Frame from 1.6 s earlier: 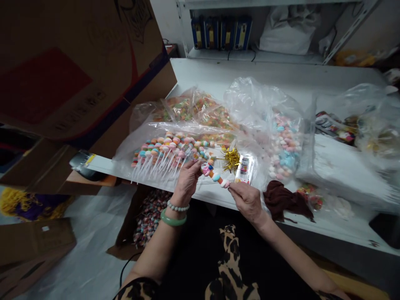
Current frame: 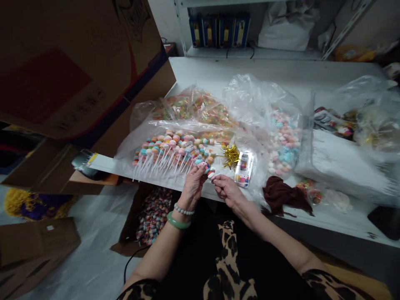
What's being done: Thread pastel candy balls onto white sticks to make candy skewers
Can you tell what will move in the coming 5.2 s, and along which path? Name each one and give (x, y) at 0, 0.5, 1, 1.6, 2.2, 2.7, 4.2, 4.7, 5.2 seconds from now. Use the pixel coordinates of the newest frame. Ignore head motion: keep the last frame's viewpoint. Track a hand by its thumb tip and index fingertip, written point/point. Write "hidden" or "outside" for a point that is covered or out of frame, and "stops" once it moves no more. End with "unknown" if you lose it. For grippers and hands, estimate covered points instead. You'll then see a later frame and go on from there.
clear printed candy wrapper: (198, 163) (194, 162) (195, 168) (194, 172) (195, 166) (195, 162) (200, 164) (198, 162) (202, 164)
left hand: (206, 166)/(206, 166) (195, 154)/(199, 154) (196, 159)/(201, 165) (196, 162)/(200, 167) (199, 161)/(203, 166) (204, 165)/(202, 163) (206, 165)/(205, 166) (204, 164)/(206, 167) (205, 160)/(207, 162)
right hand: (213, 181)/(214, 181) (213, 180)/(212, 180) (215, 182)/(217, 183) (218, 182)/(213, 182) (211, 184)/(210, 183) (209, 182)/(209, 181) (213, 181)/(211, 183) (211, 183)/(208, 181) (217, 174)/(215, 172)

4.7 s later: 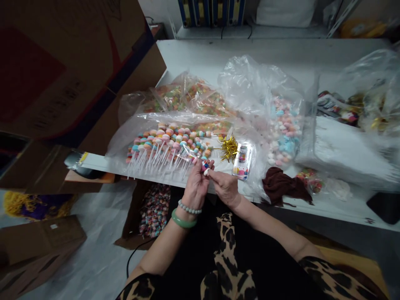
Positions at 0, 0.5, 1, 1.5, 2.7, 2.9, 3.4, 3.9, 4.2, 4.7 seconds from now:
left hand: (201, 158)/(202, 161) (201, 155)/(203, 156) (202, 154)/(203, 155) (206, 155)/(207, 158) (208, 165)/(205, 163) (206, 164)/(205, 167) (210, 169)/(208, 174) stops
right hand: (209, 178)/(205, 176) (214, 168)/(212, 167) (211, 171)/(211, 173) (212, 166)/(212, 170) (209, 165)/(215, 172) (209, 166)/(214, 172) (210, 163)/(212, 170) (211, 164)/(210, 168) (207, 169)/(209, 170) (210, 165)/(213, 169)

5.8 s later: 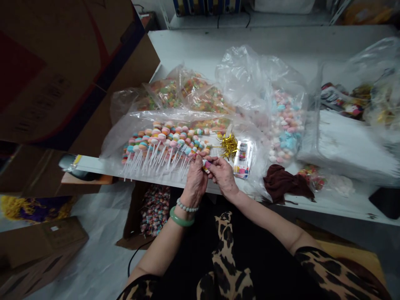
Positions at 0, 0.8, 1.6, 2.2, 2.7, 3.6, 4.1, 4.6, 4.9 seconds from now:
clear printed candy wrapper: (195, 156) (193, 158) (193, 156) (190, 156) (190, 155) (196, 161) (198, 156) (200, 156) (202, 162)
left hand: (199, 153)/(204, 155) (192, 153)/(199, 155) (199, 162)/(197, 164) (196, 160)/(203, 160) (197, 160)/(202, 159) (195, 157)/(200, 160) (207, 169)/(203, 168) (202, 171)/(204, 171) (211, 175)/(211, 178)
right hand: (206, 163)/(212, 166) (200, 169)/(205, 172) (208, 167)/(206, 171) (201, 172)/(204, 179) (204, 172)/(208, 178) (204, 174)/(207, 175) (208, 174)/(207, 174) (209, 175)/(210, 177) (209, 169)/(214, 176)

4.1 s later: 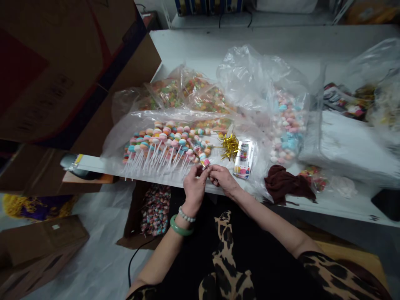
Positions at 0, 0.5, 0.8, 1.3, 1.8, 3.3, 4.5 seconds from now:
pastel candy skewer: (202, 158) (203, 159) (205, 164) (203, 165) (209, 163) (197, 170) (195, 167)
clear printed candy wrapper: (200, 156) (201, 156) (204, 162) (202, 164) (208, 162) (197, 170) (195, 167)
left hand: (208, 170)/(205, 168) (203, 171)/(205, 172) (212, 175)/(213, 179) (212, 176)/(211, 179) (216, 176)/(214, 181) (202, 173)/(208, 172) (205, 177)/(206, 180)
right hand: (210, 175)/(208, 175) (210, 175)/(211, 177) (210, 170)/(216, 177) (212, 175)/(213, 178) (218, 172)/(213, 172) (200, 177)/(205, 182) (216, 164)/(212, 164)

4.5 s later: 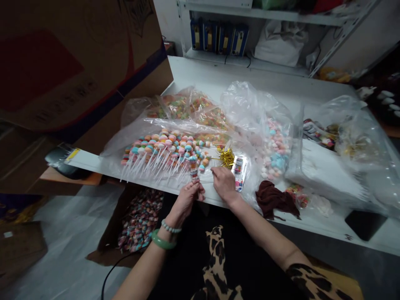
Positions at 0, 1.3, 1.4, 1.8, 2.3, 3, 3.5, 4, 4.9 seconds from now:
pastel candy skewer: (194, 173) (205, 174) (204, 173) (211, 176) (211, 239) (198, 199) (142, 216) hidden hidden
clear printed candy wrapper: (194, 173) (205, 174) (204, 173) (211, 176) (211, 239) (200, 203) (135, 222) hidden hidden
gold twist tie: (212, 169) (202, 185) (203, 186) (200, 186) (195, 212) (196, 195) hidden hidden hidden
pastel candy skewer: hidden hidden hidden hidden hidden hidden (208, 144) (214, 143) (217, 187)
left hand: (203, 183)/(203, 187) (203, 183)/(200, 192) (204, 183)/(201, 192) (205, 187)/(202, 197) (197, 218)/(188, 219) (203, 202)/(201, 205) (151, 214)/(153, 204) (178, 202)/(181, 200) (216, 174)/(215, 181)
right hand: (213, 173)/(209, 173) (205, 189)/(200, 182) (206, 188)/(203, 184) (204, 195)/(205, 188) (198, 217)/(190, 221) (199, 197)/(202, 196) (209, 151)/(209, 152) (215, 142)/(216, 140) (223, 195)/(224, 196)

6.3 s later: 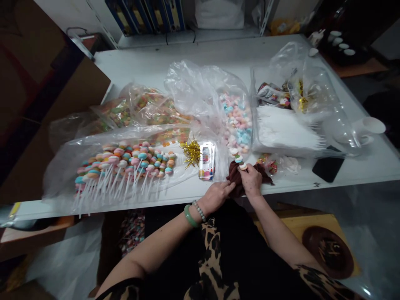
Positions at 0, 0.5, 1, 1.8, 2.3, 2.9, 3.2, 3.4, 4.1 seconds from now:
pastel candy skewer: (239, 160) (235, 166) (238, 154) (201, 158) (189, 161) (182, 164) stops
clear printed candy wrapper: (207, 160) (205, 160) (203, 166) (188, 173) (181, 176) (180, 180) (178, 180) (176, 180) (172, 179)
left hand: (227, 192)/(235, 187) (203, 169)/(198, 174) (199, 172)/(199, 177) (185, 175)/(185, 181) (176, 172)/(179, 175) (173, 171)/(173, 175) (167, 170)/(169, 175) (165, 170)/(169, 172) (166, 169)/(164, 173)
right hand: (239, 167)/(241, 171) (236, 172)/(238, 176) (227, 166)/(225, 167) (191, 173)/(194, 173) (186, 183)/(193, 181) (181, 180)/(188, 182) (181, 178)/(189, 182) (179, 179)/(186, 179) (178, 182)/(186, 179)

